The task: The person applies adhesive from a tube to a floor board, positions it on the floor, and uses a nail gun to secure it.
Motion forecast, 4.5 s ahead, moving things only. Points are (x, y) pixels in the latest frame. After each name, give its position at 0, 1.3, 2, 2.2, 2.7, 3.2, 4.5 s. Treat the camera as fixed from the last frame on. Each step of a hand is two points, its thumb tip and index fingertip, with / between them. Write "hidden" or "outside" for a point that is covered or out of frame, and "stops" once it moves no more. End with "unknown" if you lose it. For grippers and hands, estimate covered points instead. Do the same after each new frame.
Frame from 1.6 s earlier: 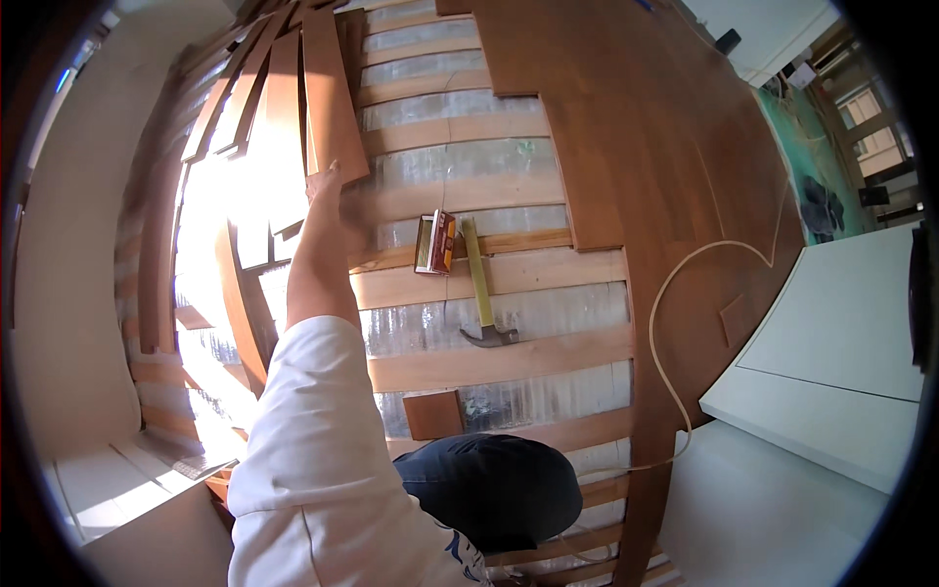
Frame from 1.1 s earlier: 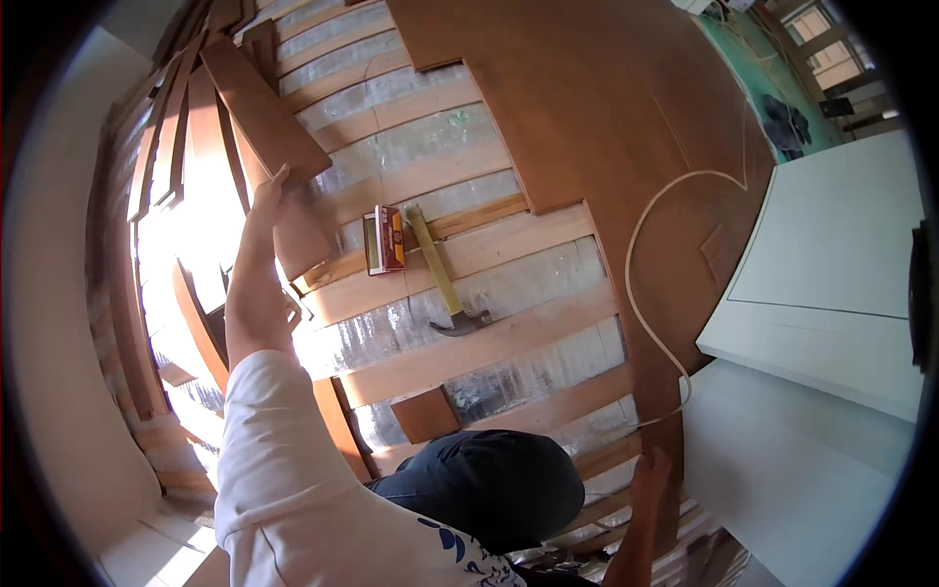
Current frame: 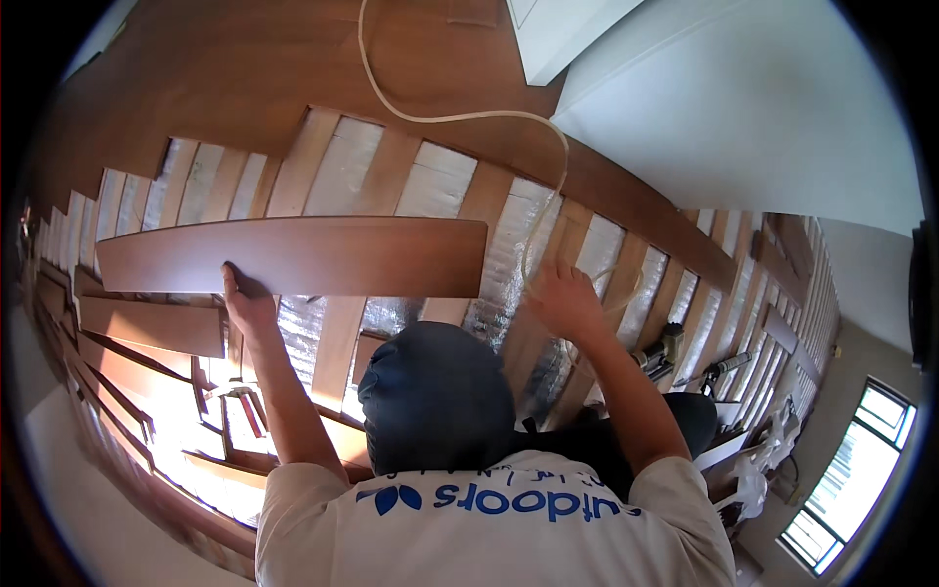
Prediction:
long brown floor board: (291, 257) (488, 188) stops
pale yellow air hose: (562, 147) (529, 163) (515, 207) (536, 231) (664, 280) (380, 209) (219, 422)
left hand: (225, 271)/(231, 257) (445, 194)/(450, 203) (441, 205)/(447, 226) (461, 253)/(472, 262) (502, 247)/(519, 240) (338, 305)/(344, 296) (240, 440)/(231, 434)
right hand: (522, 296)/(536, 272) (646, 282)/(632, 273) (531, 333)/(532, 336) (544, 364)/(544, 365) (663, 377)/(642, 380) (651, 347)/(662, 356) (549, 405)/(543, 388)

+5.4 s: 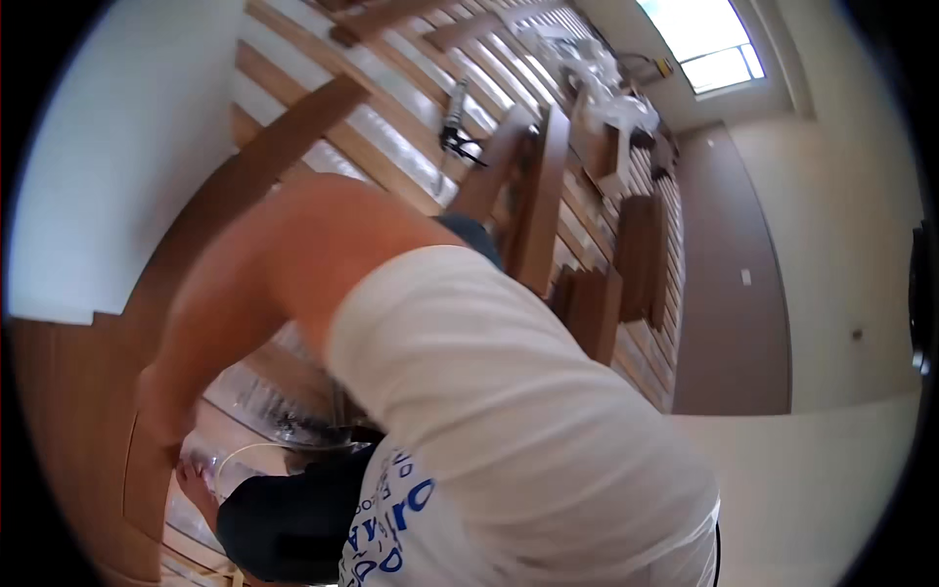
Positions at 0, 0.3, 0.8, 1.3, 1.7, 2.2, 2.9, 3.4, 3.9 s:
long brown floor board: (159, 440) (159, 440) (159, 440) (159, 440) (159, 440) (159, 440) (181, 336) (181, 366) (190, 423)
pale yellow air hose: (242, 448) (221, 434) (212, 486) outside outside stops
caulking gun with adhesive tube: (455, 117) (455, 117) (455, 117) (465, 141) (472, 149) (463, 143) (175, 348) (147, 540) (144, 564)
left hand: (191, 445)/(183, 439) (181, 444)/(179, 441) (229, 546)/(231, 533) outside (223, 479)/(215, 470) (255, 501)/(246, 495) (156, 431)/(167, 436) (155, 465)/(160, 454) (194, 522)/(171, 493)
right hand: (228, 383)/(218, 374) (182, 278)/(172, 275) (484, 170)/(486, 133) (467, 185)/(468, 160) (467, 171)/(485, 144) (450, 169)/(459, 145) (481, 154)/(419, 111) (401, 370)/(287, 270) (279, 502)/(178, 419)

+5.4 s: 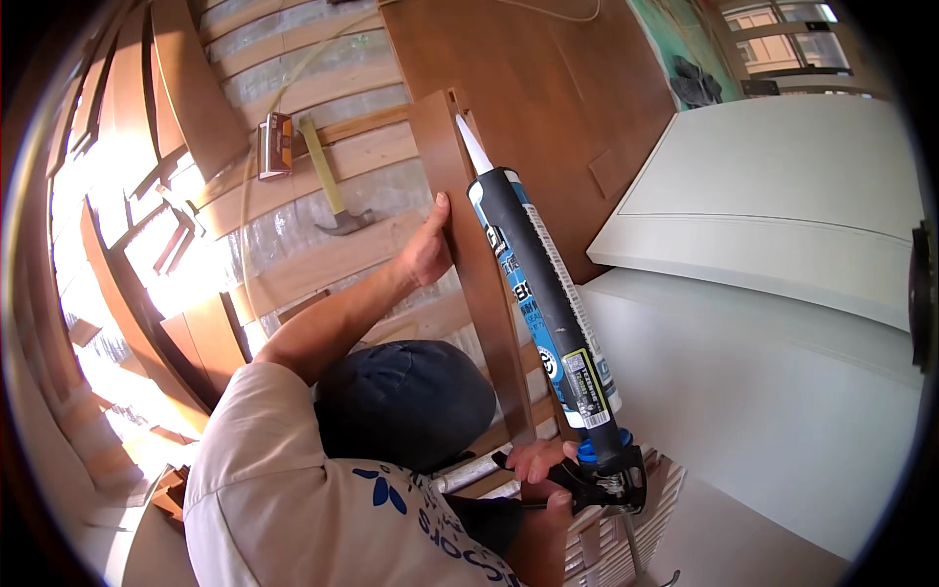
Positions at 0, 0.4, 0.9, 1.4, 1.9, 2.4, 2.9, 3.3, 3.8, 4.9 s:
long brown floor board: (478, 271) (475, 278) (469, 273) (497, 331) (503, 347) (505, 355) (501, 350) (506, 337) (503, 334) (560, 366)
caulking gun with adhesive tube: (560, 338) (560, 418) (551, 496) (564, 531) (563, 539) (566, 543) (582, 538) (580, 537) (567, 520) (598, 545)
left hand: (440, 195)/(482, 200) (436, 184)/(477, 197) (410, 163)/(450, 197) (437, 159)/(461, 164) (438, 153)/(462, 153) (434, 150)/(465, 155) (435, 151)/(458, 152) (454, 166)/(470, 161) (452, 170)/(472, 170) (499, 191)/(518, 204)
right hand: (559, 500)/(570, 439) (573, 537)/(566, 497) (560, 571)/(553, 544) (573, 586)/(564, 568) outside/(562, 571) outside/(564, 574) outside/(577, 567) outside/(577, 574) (575, 585)/(569, 563) outside/(601, 584)

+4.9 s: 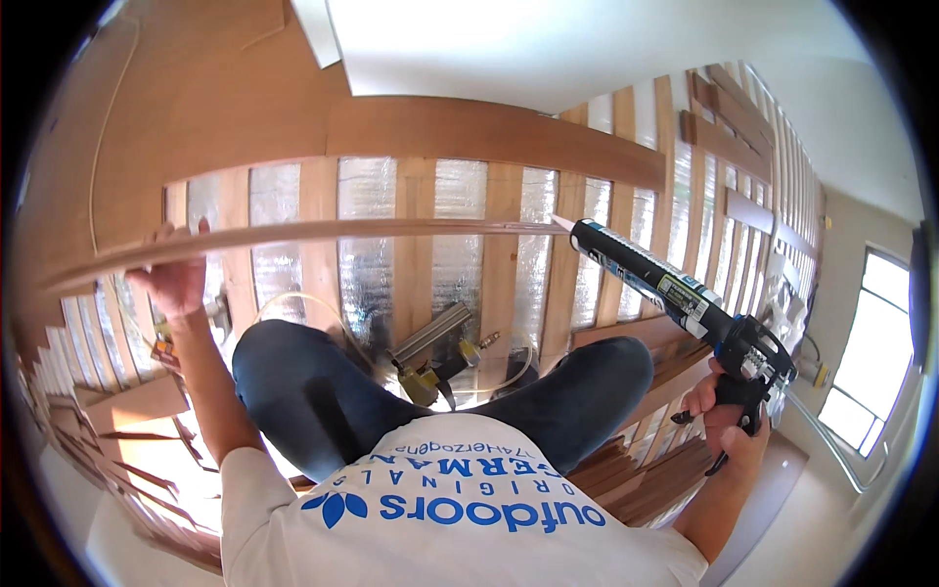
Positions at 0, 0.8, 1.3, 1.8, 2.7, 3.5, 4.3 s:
long brown floor board: (293, 232) (867, 148) (793, 399) (773, 376) (774, 374) (803, 357) (642, 182)
caulking gun with adhesive tube: (678, 298) outside hidden outside outside outside (673, 286)
left hand: (131, 284)/(149, 249) (852, 199)/(853, 145) (778, 377)/(790, 344) (766, 374)/(779, 329) (770, 357)/(786, 311) (788, 353)/(800, 316) (610, 196)/(606, 134)
right hand: (733, 437)/(736, 354) outside unknown

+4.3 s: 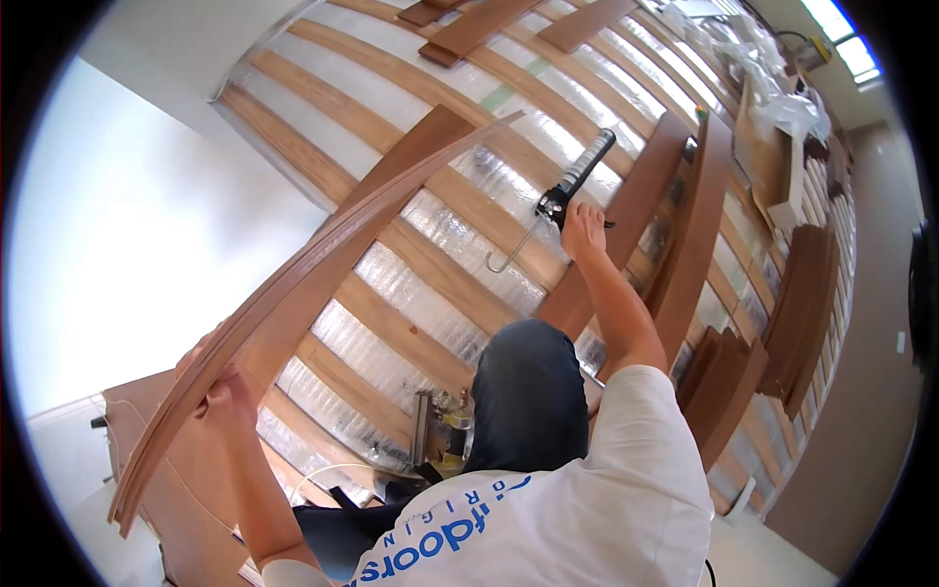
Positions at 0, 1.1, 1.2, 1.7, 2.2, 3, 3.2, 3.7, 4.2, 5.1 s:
long brown floor board: (282, 286) (269, 374) (277, 381) (285, 381) (282, 391) (295, 391) (299, 390) (302, 395) (287, 403) (283, 401)
caulking gun with adhesive tube: (575, 179) (545, 206) stops
yellow-handled claw hammer: hidden (305, 532) (305, 532) (305, 532) (305, 532) (305, 532) (305, 532) (305, 532) (305, 532) (282, 527)
left hand: (221, 388)/(208, 347) (247, 470)/(248, 452) (250, 468)/(252, 454) (257, 468)/(263, 456) (255, 469)/(273, 462) (257, 469)/(279, 467) (261, 472)/(280, 477) (276, 404)/(255, 397) (265, 420)/(250, 414) (301, 535)/(301, 526)
right hand: (570, 227)/(573, 205) (377, 205)/(373, 204) (354, 255)/(351, 256) (351, 289)/(349, 294) (347, 309)/(347, 311) (359, 305)/(370, 316) (358, 314)/(379, 327) (362, 343)/(375, 338) (342, 311)/(349, 307) (299, 468)/(284, 468)

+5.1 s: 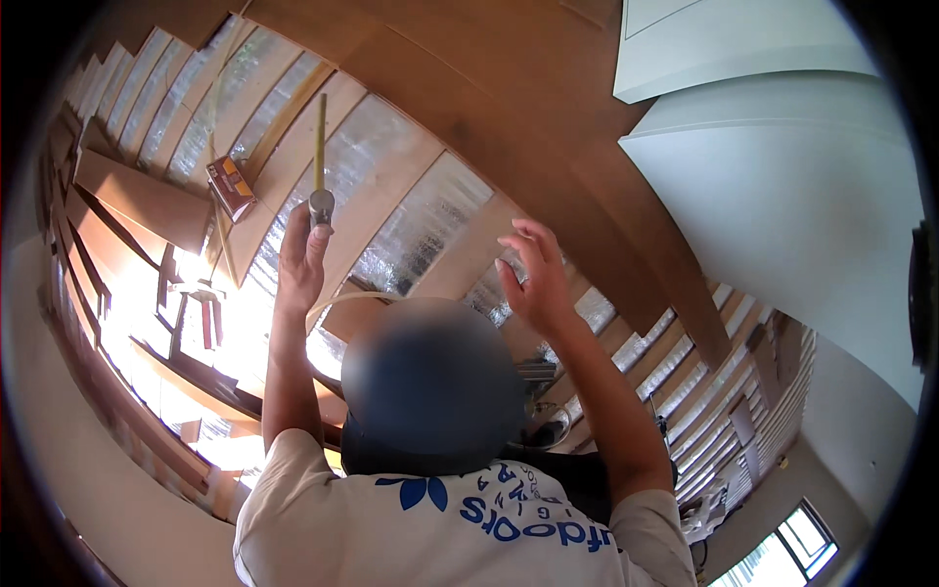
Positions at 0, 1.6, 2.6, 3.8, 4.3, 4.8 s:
yellow-handled claw hammer: (321, 169) (478, 226) (413, 182) (536, 277) (546, 295) (598, 372)
left hand: (325, 225)/(327, 206) (477, 172)/(466, 134) (489, 163)/(470, 127) (463, 166)/(454, 122) (481, 165)/(472, 121) (590, 259)/(614, 239)
right hand: (503, 260)/(506, 237) (484, 248)/(491, 223) (426, 217)/(433, 190) (543, 303)/(547, 283) (548, 314)/(557, 301) (582, 385)/(586, 380)

